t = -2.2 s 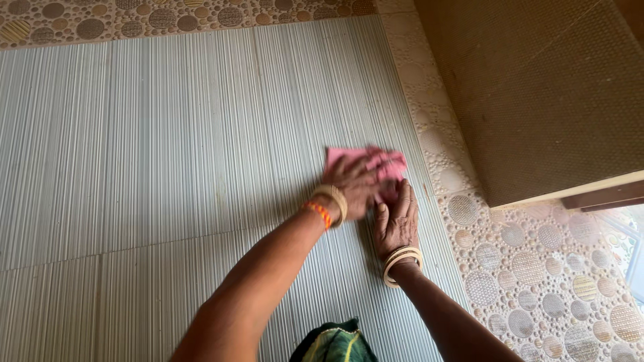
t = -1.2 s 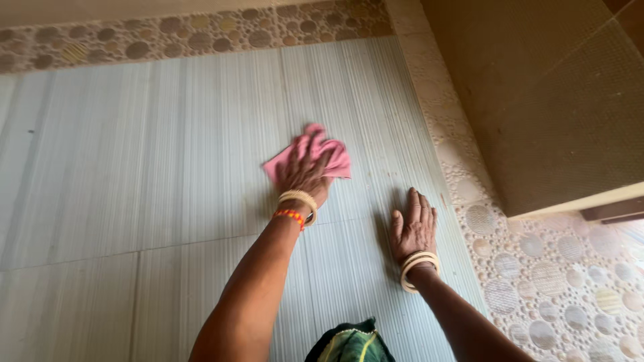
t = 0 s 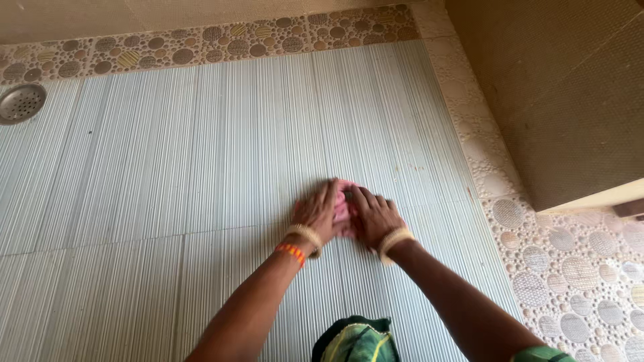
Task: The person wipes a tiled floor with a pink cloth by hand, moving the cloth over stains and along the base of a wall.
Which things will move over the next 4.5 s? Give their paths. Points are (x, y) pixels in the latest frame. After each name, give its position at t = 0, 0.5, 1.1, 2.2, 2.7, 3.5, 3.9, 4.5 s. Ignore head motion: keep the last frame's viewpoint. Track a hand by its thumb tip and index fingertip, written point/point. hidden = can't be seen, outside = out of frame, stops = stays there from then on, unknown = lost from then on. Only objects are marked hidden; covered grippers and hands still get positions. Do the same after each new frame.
pink cloth: (340, 206) (355, 264) (371, 275) (376, 233) (344, 276) (318, 261) (323, 201) (316, 196)
left hand: (352, 230)/(340, 182) (338, 268)/(353, 243) (362, 301)/(382, 275) (393, 260)/(392, 234) (342, 304)/(347, 281) (319, 289)/(321, 262) (327, 223)/(328, 202) (315, 220)/(317, 199)
right hand: (343, 231)/(354, 191) (365, 277)/(366, 245) (388, 291)/(386, 255) (401, 250)/(409, 221) (359, 295)/(366, 258) (328, 279)/(336, 239) (332, 220)/(341, 189) (325, 218)/(333, 186)

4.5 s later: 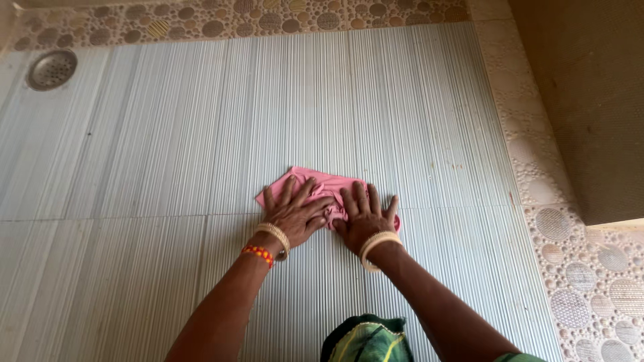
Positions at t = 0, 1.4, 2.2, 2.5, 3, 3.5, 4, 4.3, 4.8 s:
pink cloth: (326, 199) (328, 201) (354, 220) (363, 253) (373, 254) (420, 307) (450, 225) (463, 283) (481, 248)
left hand: (324, 223)/(328, 202) (329, 213)/(331, 197) (356, 243)/(359, 223) (363, 279)/(369, 254) (323, 261)/(313, 228) (326, 262)/(319, 234) stops
right hand: (334, 222)/(345, 190) (339, 229)/(351, 198) (367, 242)/(379, 211) (380, 277)/(385, 248) (345, 263)/(349, 232) (390, 304)/(408, 271) (427, 221)/(440, 198) (434, 272)/(456, 249) (454, 241)/(470, 219)

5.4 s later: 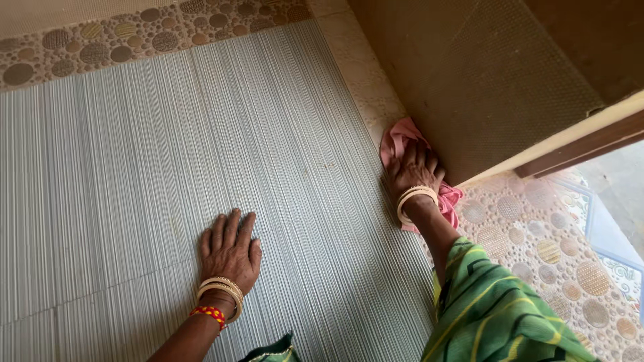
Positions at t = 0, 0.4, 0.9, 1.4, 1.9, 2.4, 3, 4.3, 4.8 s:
pink cloth: (416, 171) (440, 222) (394, 204) (397, 172) (363, 210) (368, 178) (386, 178) (405, 219) (397, 186)
right hand: (394, 161)/(415, 140) (412, 213)/(442, 195) (367, 199)/(388, 176) (372, 167)/(386, 144) (338, 215)/(346, 188) (345, 177)/(360, 152) (364, 175)/(377, 152) (378, 218)/(390, 191) (370, 190)/(380, 163)

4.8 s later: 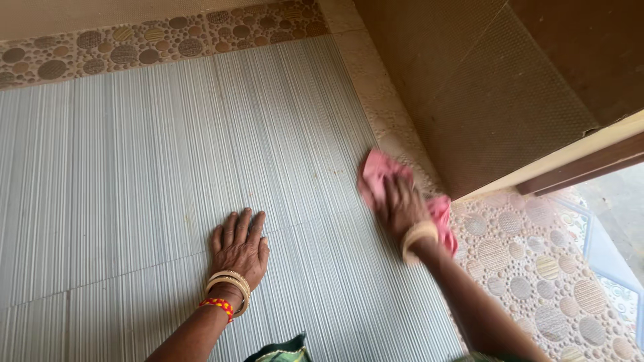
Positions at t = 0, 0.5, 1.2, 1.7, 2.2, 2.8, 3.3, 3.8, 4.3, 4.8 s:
pink cloth: (404, 199) (398, 195) (404, 205) (421, 236) (394, 178) (422, 221) (382, 259) (346, 228) (355, 215) (356, 279)
left hand: (264, 241)/(259, 214) (267, 242)/(260, 215) (268, 245)/(261, 219) (270, 248)/(263, 221) (271, 250)/(265, 224) (278, 256)/(271, 228) (279, 263)/(272, 236) (284, 267)/(273, 236) (339, 230)/(349, 198) (340, 303)/(343, 264)
right hand: (377, 202)/(387, 176) (373, 200)/(375, 171) (383, 215)/(379, 183) (394, 238)/(403, 206) (371, 181)/(379, 154) (401, 230)/(401, 201) (359, 270)/(360, 238) (321, 239)/(325, 208) (376, 224)/(375, 196) (378, 295)/(376, 252)

